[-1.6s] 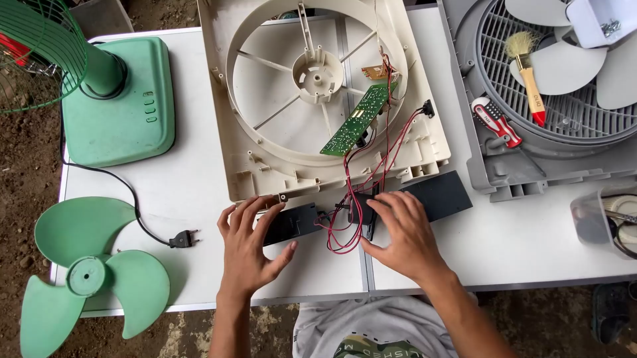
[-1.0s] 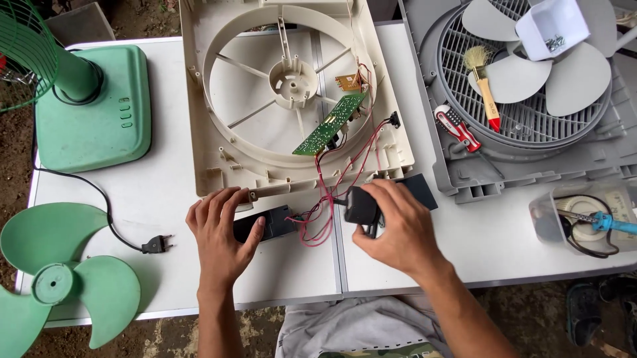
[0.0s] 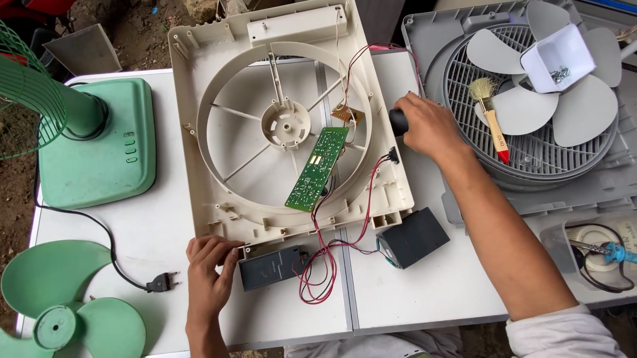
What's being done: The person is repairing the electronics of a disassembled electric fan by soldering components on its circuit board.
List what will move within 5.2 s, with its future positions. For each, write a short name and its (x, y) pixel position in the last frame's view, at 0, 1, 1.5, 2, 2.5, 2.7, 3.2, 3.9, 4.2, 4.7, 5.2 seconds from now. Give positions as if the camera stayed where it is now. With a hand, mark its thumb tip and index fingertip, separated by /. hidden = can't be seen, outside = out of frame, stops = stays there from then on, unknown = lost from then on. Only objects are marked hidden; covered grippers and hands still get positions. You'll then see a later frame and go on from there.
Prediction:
black rectangular battery: (271, 267) (276, 270) (284, 266) (292, 275) (312, 267) (325, 275) (312, 266) (259, 157) (266, 162) (271, 176) (268, 180)
black rectangular battery: (413, 238) (397, 251) (396, 257) (399, 256) (400, 251) (402, 246) (433, 262) (384, 117) (379, 114) (363, 123) (370, 123)
left hand: (236, 249)/(244, 247) (286, 284)/(276, 258) (289, 283)/(275, 278) (297, 289)/(283, 260) (331, 278)/(303, 247) (345, 292)/(316, 256) (336, 286)/(301, 244) (269, 148)/(234, 133) (275, 171)/(241, 151) (288, 191)/(255, 167) (286, 103)/(298, 124)
right hand: (420, 129)/(398, 111) (382, 261)/(398, 198) (373, 241)/(395, 221) (379, 231)/(399, 212) (380, 257)/(401, 205) (386, 268)/(416, 203) (412, 280)/(449, 224) (371, 125)/(401, 82) (371, 122)/(399, 86) (358, 128)/(382, 94) (359, 136)/(385, 94)

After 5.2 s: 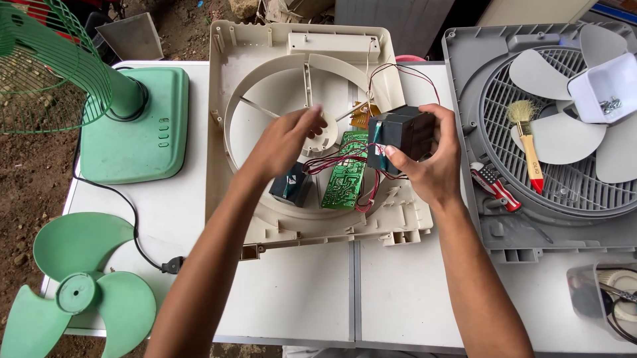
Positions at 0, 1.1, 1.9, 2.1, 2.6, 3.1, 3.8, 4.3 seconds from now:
black rectangular battery: (402, 138) (393, 143) (353, 140) (350, 165) (345, 186) (341, 187) (347, 192) (346, 198)
long green circuit board with wires: (347, 170) (330, 103) (303, 81) (313, 89) (321, 102) (324, 105) (321, 108) (336, 135)
left hand: (318, 108)/(327, 130) (353, 117)/(313, 88) (323, 96)/(287, 72) (333, 104)/(298, 79) (340, 111)/(312, 96) (340, 114)/(313, 98) (337, 124)/(305, 92) (360, 151)/(323, 118)
right hand: (387, 149)/(419, 109) (382, 150)/(403, 113) (356, 129)/(353, 125) (346, 153)/(341, 145) (337, 185)/(338, 165) (332, 204)/(334, 168) (342, 218)/(348, 167) (373, 192)/(368, 168)

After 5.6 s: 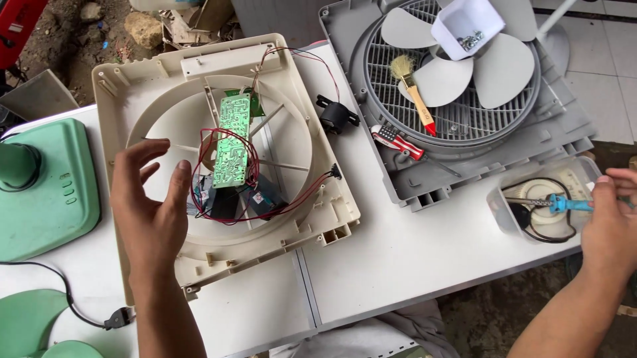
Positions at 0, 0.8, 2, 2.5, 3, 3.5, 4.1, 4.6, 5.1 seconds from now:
small black fan motor: (335, 115) (335, 115) (335, 115) (344, 118) (342, 117) (343, 123) (346, 138) (329, 121) (342, 120)
blue soldering iron: (564, 204) (594, 200) (556, 141) (483, 94) (408, 81) (410, 89) (411, 96) (434, 89) (434, 90)
left hand: (181, 163)/(165, 147) (538, 211)/(529, 201) (481, 149)/(489, 153) (333, 108)/(339, 102) (333, 133)/(327, 121) (354, 132)/(324, 124) (365, 151)/(328, 138) (338, 136)/(317, 119) (355, 131)/(334, 115)
right hand: (607, 179)/(607, 172) (621, 212)/outside (569, 166)/(535, 137) (500, 89)/(485, 88) (426, 85)/(411, 79) (426, 89)/(410, 91) (427, 95)/(410, 97) (457, 88)/(438, 90) (454, 90)/(436, 92)

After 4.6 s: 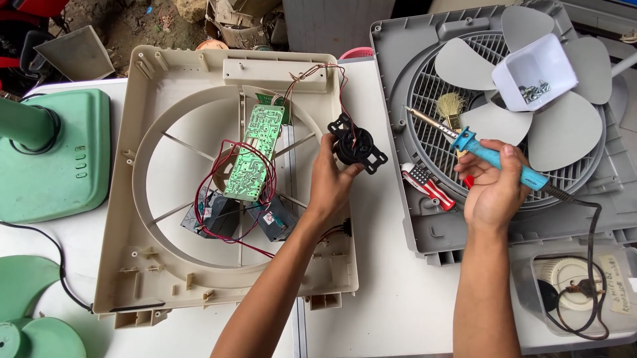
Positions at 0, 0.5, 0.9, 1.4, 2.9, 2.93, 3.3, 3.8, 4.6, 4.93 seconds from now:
small black fan motor: (355, 145) (370, 149) (366, 148) (363, 141) (364, 145) (364, 145) (376, 144) (380, 148) stops
blue soldering iron: (483, 152) (482, 154) (481, 156) (480, 156) (471, 143) (471, 142) (471, 142) (471, 144) (489, 149) (446, 172)
left hand: (362, 167)/(344, 144) (382, 168)/(363, 145) (384, 153)/(348, 156) (379, 152)/(349, 137) (387, 150)/(354, 142) (384, 152)/(352, 141) (374, 166)/(371, 129) (383, 166)/(371, 144) (176, 128)/(201, 135) (206, 162)/(220, 154)
right hand: (507, 149)/(484, 145) (503, 151)/(481, 147) (503, 151)/(480, 148) (509, 151)/(481, 145) (489, 148)/(470, 139) (489, 148)/(470, 139) (490, 147)/(470, 139) (490, 147)/(470, 139) (512, 151)/(491, 140) (459, 173)/(449, 167)

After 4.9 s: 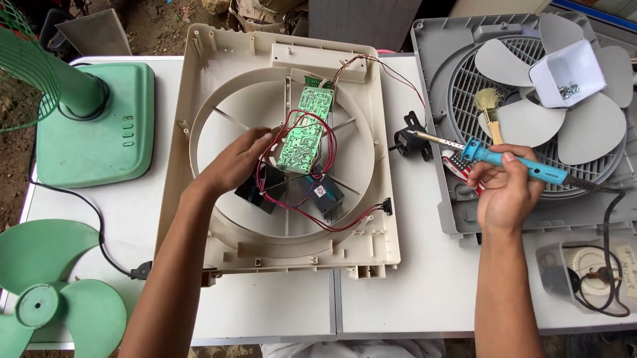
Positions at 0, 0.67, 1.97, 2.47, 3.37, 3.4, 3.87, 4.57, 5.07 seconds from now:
black rectangular battery: (262, 187) (270, 200) (271, 198) (271, 198) (271, 198) (271, 198) (268, 197) (263, 194) (261, 216)
blue soldering iron: (493, 157) (509, 147) outside outside outside (624, 192) (488, 151) (351, 170) (347, 174)
left hand: (268, 135)/(272, 132) (271, 167)/(273, 152) (579, 273)/(588, 277) (548, 258)/(547, 267) (495, 179)/(490, 189) (493, 176)/(480, 189) (359, 177)/(333, 178) (275, 177)/(263, 169) (273, 197)/(274, 191)
right hand: (506, 158)/(495, 152) (517, 152)/(507, 139) outside outside (603, 208)/(618, 215) (597, 205)/(603, 210) (501, 156)/(484, 149) (317, 220)/(341, 172) (323, 219)/(337, 178)

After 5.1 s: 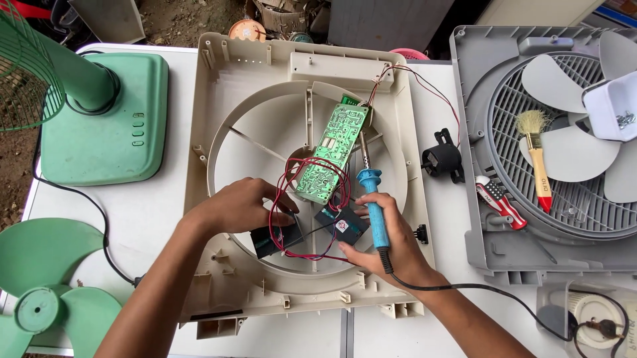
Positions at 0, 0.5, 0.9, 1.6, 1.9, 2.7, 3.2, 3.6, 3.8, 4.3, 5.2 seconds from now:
blue soldering iron: (373, 199) (472, 143) (457, 115) (467, 95) (475, 93) (471, 103) (465, 116) (459, 124) (457, 123) (455, 123) (449, 121)
beige plastic fan housing: (309, 173) (309, 173) (309, 173) (311, 172) (310, 177) (326, 182) stops
left hand: (292, 220)/(291, 210) (312, 112)/(309, 118) (330, 93)/(327, 113) (327, 98)/(323, 115) (322, 98)/(324, 113) (330, 104)/(334, 113) (328, 113)/(328, 120) (331, 127)/(328, 115) (327, 113)/(326, 117) (328, 112)/(320, 113) (323, 112)/(316, 120)
right hand: (344, 246)/(363, 203) (495, 139)/(475, 128) (464, 108)/(445, 104) (473, 92)/(459, 92) (480, 91)/(467, 89) (480, 96)/(466, 99) (482, 115)/(470, 114) (470, 125)/(463, 118) (467, 124)/(461, 118) (464, 125)/(458, 118) (440, 118)/(449, 110)

